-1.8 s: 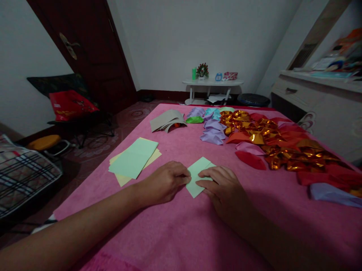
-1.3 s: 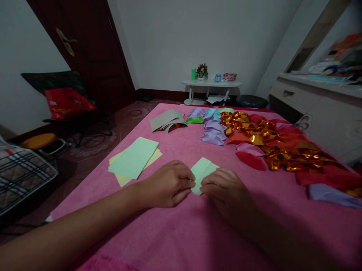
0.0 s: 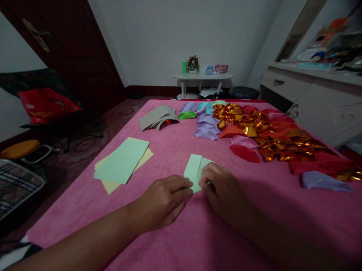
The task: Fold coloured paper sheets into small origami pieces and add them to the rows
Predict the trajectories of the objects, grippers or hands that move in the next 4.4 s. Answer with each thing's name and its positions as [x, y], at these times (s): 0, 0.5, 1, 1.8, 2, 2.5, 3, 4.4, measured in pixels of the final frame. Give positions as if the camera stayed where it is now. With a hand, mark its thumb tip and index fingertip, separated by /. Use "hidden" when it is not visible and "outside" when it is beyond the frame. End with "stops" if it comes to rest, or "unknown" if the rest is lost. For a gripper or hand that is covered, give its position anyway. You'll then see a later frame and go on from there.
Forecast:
left hand: [187, 200]/[196, 195] [186, 200]/[196, 195] [188, 201]/[199, 195] [191, 186]/[192, 191] [192, 191]/[194, 196] [195, 187]/[195, 194] [196, 192]/[195, 198] [194, 189]/[197, 187]

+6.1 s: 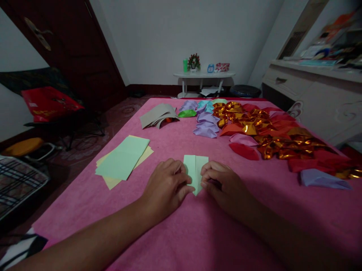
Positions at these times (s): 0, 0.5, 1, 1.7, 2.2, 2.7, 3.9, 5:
light green folded paper: [196, 172] [196, 172] [195, 172] [194, 172] [195, 171] [195, 171] [196, 171] [204, 152]
left hand: [195, 188]/[191, 185] [195, 187]/[191, 184] [194, 192]/[193, 197] [193, 200]/[198, 199] [194, 202]/[200, 198] [198, 208]/[202, 196] [199, 210]/[202, 197] [196, 164]/[195, 165]
right hand: [205, 182]/[207, 189] [203, 184]/[206, 191] [203, 183]/[204, 186] [202, 182]/[205, 185] [202, 182]/[205, 186] [201, 181]/[205, 185] [210, 168]/[211, 170] [211, 140]/[214, 145]

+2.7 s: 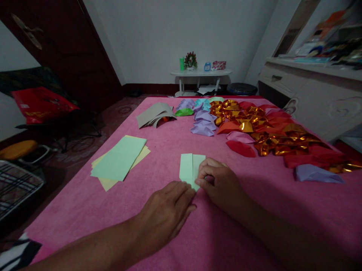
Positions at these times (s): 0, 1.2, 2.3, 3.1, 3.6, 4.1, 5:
light green folded paper: [192, 169] [193, 169] [201, 150] [205, 164] [198, 161] [175, 166] [183, 174]
left hand: [195, 207]/[199, 195] [196, 209]/[199, 196] [193, 162]/[192, 164] [200, 146]/[192, 139] [199, 145]/[192, 143] [186, 150]/[178, 155] [192, 158]/[185, 164]
right hand: [199, 180]/[202, 184] [207, 166]/[208, 168] [207, 138]/[211, 144] [194, 146]/[200, 152] [200, 139]/[201, 150] [200, 163]/[186, 157] [196, 182]/[193, 187]

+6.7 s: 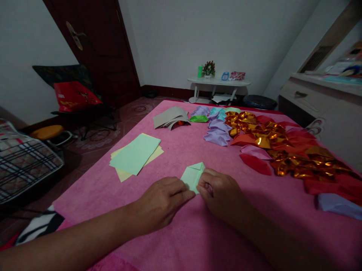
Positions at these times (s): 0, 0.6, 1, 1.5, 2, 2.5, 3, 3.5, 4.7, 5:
light green folded paper: [193, 177] [193, 177] [194, 175] [194, 176] [191, 169] [191, 173] [192, 172] stops
left hand: [186, 201]/[197, 196] [186, 202]/[197, 199] [182, 199]/[196, 198] [172, 185]/[188, 187] [182, 194]/[196, 187] [193, 196]/[195, 193] [191, 186]/[192, 187] [191, 182]/[188, 185] [193, 180]/[189, 182] [192, 180]/[188, 180]
right hand: [204, 186]/[205, 191] [203, 186]/[205, 191] [203, 193]/[196, 196] [200, 191]/[197, 197] [208, 183]/[197, 186] [204, 179]/[198, 182] [204, 183]/[199, 186] stops

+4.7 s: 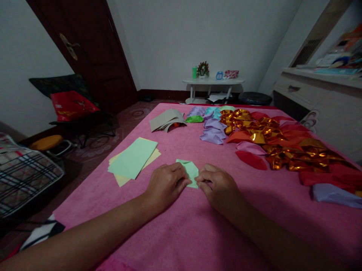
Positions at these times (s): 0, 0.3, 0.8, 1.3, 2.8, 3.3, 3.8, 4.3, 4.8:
left hand: [190, 180]/[186, 182] [190, 180]/[186, 181] [192, 180]/[194, 180] [192, 179]/[192, 182] [182, 189]/[185, 178] [184, 184]/[186, 175] [182, 180]/[186, 180] [183, 171]/[179, 177] [186, 172]/[181, 168]
right hand: [201, 182]/[198, 187] [201, 182]/[198, 187] [202, 181]/[199, 188] [195, 187]/[195, 190] [213, 174]/[210, 178] [214, 177]/[211, 180] [206, 178]/[202, 176] [205, 171]/[207, 178] [200, 171]/[201, 168]

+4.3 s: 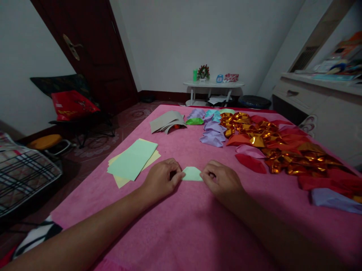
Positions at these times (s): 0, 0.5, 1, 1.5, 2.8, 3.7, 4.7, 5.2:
light green folded paper: [192, 174] [192, 173] [198, 166] [200, 158] [199, 156] [199, 158] stops
left hand: [183, 174]/[179, 179] [185, 174]/[181, 171] [196, 160]/[189, 168] [191, 156]/[186, 164] [194, 162]/[196, 153] [191, 158]/[195, 157] [192, 156]/[189, 161] [192, 156]/[189, 161]
right hand: [204, 174]/[207, 181] [200, 174]/[201, 170] [204, 163]/[205, 169] [212, 161]/[210, 159] [209, 161]/[208, 156] [210, 156]/[210, 161] stops

